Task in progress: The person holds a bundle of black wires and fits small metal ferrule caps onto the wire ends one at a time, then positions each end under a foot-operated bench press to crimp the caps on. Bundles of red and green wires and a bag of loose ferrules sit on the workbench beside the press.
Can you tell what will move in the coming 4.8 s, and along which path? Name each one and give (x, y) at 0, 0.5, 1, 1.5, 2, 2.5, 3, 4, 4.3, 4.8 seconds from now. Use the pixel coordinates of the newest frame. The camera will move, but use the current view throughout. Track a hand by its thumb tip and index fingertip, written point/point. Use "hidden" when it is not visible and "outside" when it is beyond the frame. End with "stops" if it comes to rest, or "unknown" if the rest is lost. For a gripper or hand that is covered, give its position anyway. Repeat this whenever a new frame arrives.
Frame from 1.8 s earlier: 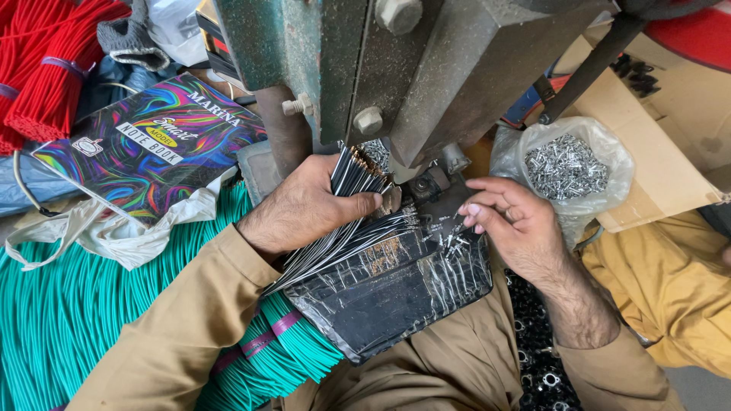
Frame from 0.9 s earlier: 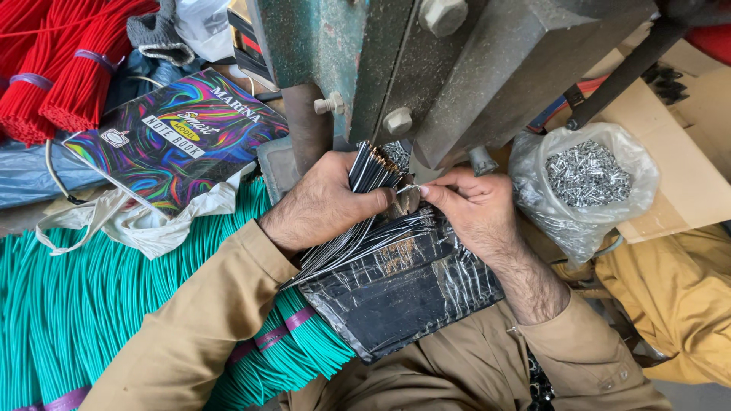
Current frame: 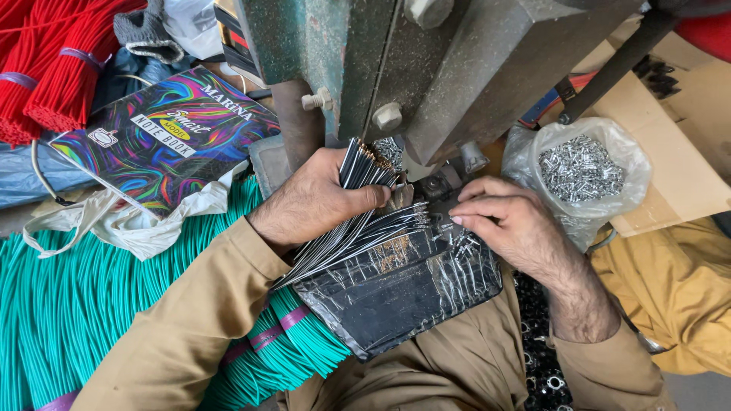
small metal ferrule: hidden (435, 177) (410, 184) hidden hidden hidden hidden hidden hidden hidden
small metal ferrule: hidden hidden hidden hidden hidden hidden hidden (436, 179) (411, 183) (405, 183)
right hand: (462, 218)/(454, 209) (448, 185)/(443, 179) (422, 186)/(420, 182) (442, 212)/(435, 201) (459, 218)/(457, 212) (427, 184)/(425, 179) (421, 187)/(420, 184) (449, 183)/(447, 179) (422, 182)/(418, 179) (421, 185)/(419, 184)

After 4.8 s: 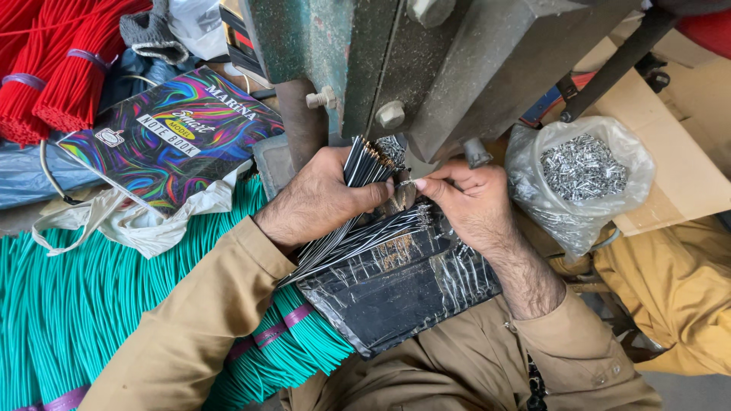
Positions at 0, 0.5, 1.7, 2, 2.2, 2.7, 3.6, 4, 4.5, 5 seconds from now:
small metal ferrule: hidden hidden (454, 207) (462, 198) (461, 201) (461, 203) (442, 184) (421, 179) hidden hidden
right hand: (423, 184)/(422, 183) (452, 204)/(446, 193) (463, 213)/(465, 204) (472, 207)/(468, 193) (473, 203)/(464, 191) (469, 204)/(468, 196) (454, 186)/(447, 177) (430, 180)/(426, 174) (424, 183)/(423, 181) (450, 236)/(444, 226)

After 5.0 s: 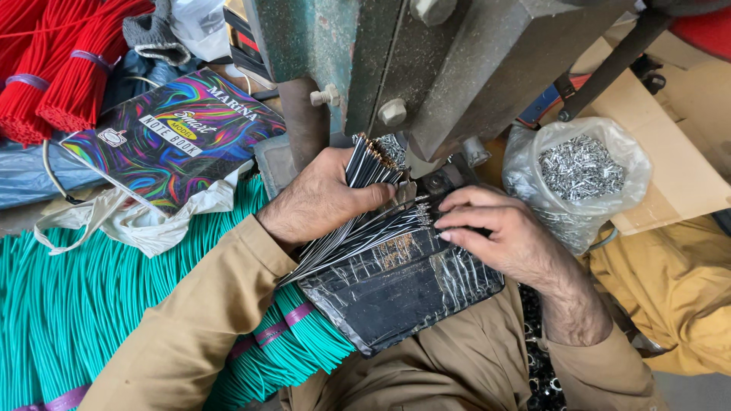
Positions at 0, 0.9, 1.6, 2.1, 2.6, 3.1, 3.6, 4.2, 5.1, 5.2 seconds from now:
small metal ferrule: hidden hidden hidden (434, 178) (410, 181) (412, 183) (417, 195) hidden hidden hidden
right hand: (449, 236)/(443, 226) (443, 230)/(442, 222) (444, 233)/(441, 225) (447, 186)/(442, 177) (424, 183)/(420, 175) (423, 183)/(419, 179) (434, 199)/(430, 189) (470, 223)/(465, 214) (473, 214)/(473, 209) (477, 210)/(478, 205)

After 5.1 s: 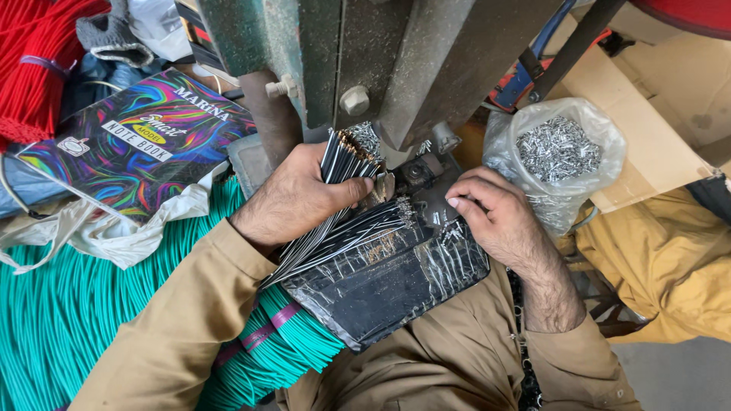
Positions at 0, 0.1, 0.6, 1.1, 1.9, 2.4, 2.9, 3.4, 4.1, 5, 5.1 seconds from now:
small metal ferrule: hidden hidden (429, 184) (397, 169) (385, 174) hidden hidden hidden hidden hidden hidden
small metal ferrule: hidden hidden hidden hidden hidden hidden (429, 211) (399, 173) (387, 175) hidden hidden
right hand: (454, 201)/(454, 196) (458, 197)/(459, 191) (440, 183)/(437, 178) (407, 169)/(402, 163) (397, 174)/(392, 171) (450, 209)/(445, 198) (435, 216)/(444, 208) (411, 171)/(403, 167) (400, 176)/(399, 173) (447, 196)/(446, 191) (445, 185)/(440, 180)

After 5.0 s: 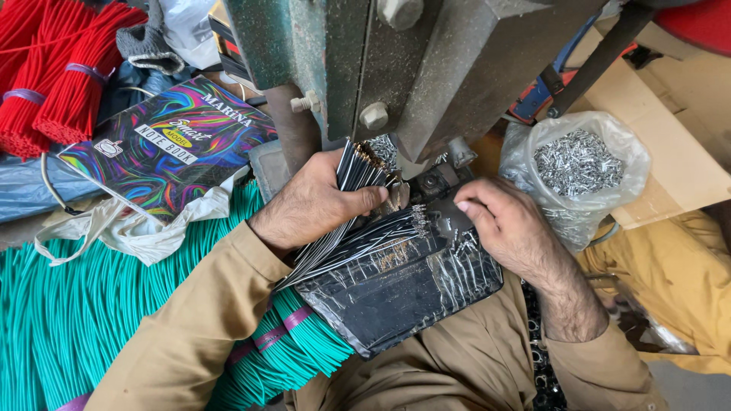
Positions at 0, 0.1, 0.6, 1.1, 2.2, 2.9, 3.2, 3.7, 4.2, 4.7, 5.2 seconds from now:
small metal ferrule: hidden (454, 192) (408, 182) (407, 186) hidden hidden hidden hidden hidden hidden hidden
small metal ferrule: hidden hidden hidden hidden (425, 179) (410, 189) (415, 202) hidden hidden hidden hidden
small metal ferrule: hidden hidden hidden hidden hidden hidden hidden hidden hidden (442, 184) (408, 185)
right hand: (463, 205)/(461, 200) (461, 194)/(456, 189) (421, 181)/(418, 178) (417, 188)/(414, 183) (439, 188)/(433, 179) (420, 186)/(416, 185) (437, 204)/(430, 193) (456, 212)/(453, 201) (474, 238)/(470, 226) (458, 191)/(453, 182) (422, 183)/(421, 180)

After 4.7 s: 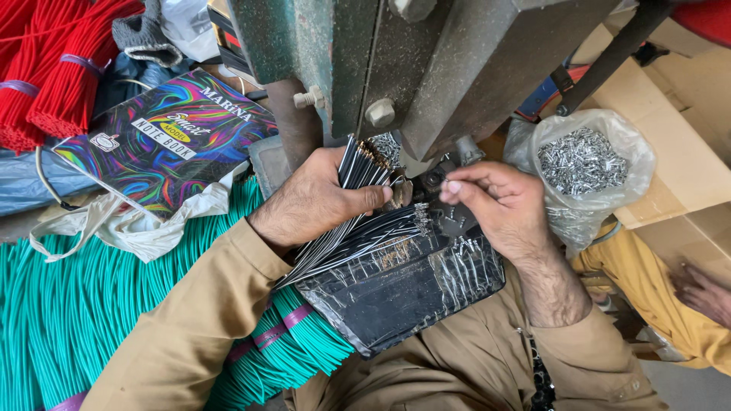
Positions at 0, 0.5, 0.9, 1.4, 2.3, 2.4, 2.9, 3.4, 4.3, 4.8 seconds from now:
small metal ferrule: (443, 180) (409, 181) (405, 180) (403, 180) hidden hidden hidden hidden hidden hidden
small metal ferrule: hidden hidden hidden hidden (447, 207) (450, 207) (462, 196) (454, 201) (449, 203) (447, 204)
right hand: (459, 187)/(454, 179) (424, 180)/(422, 176) (419, 184)/(415, 176) (418, 185)/(415, 176) (461, 220)/(463, 210) (463, 215)/(466, 208) (471, 201)/(465, 188) (460, 205)/(458, 193) stops

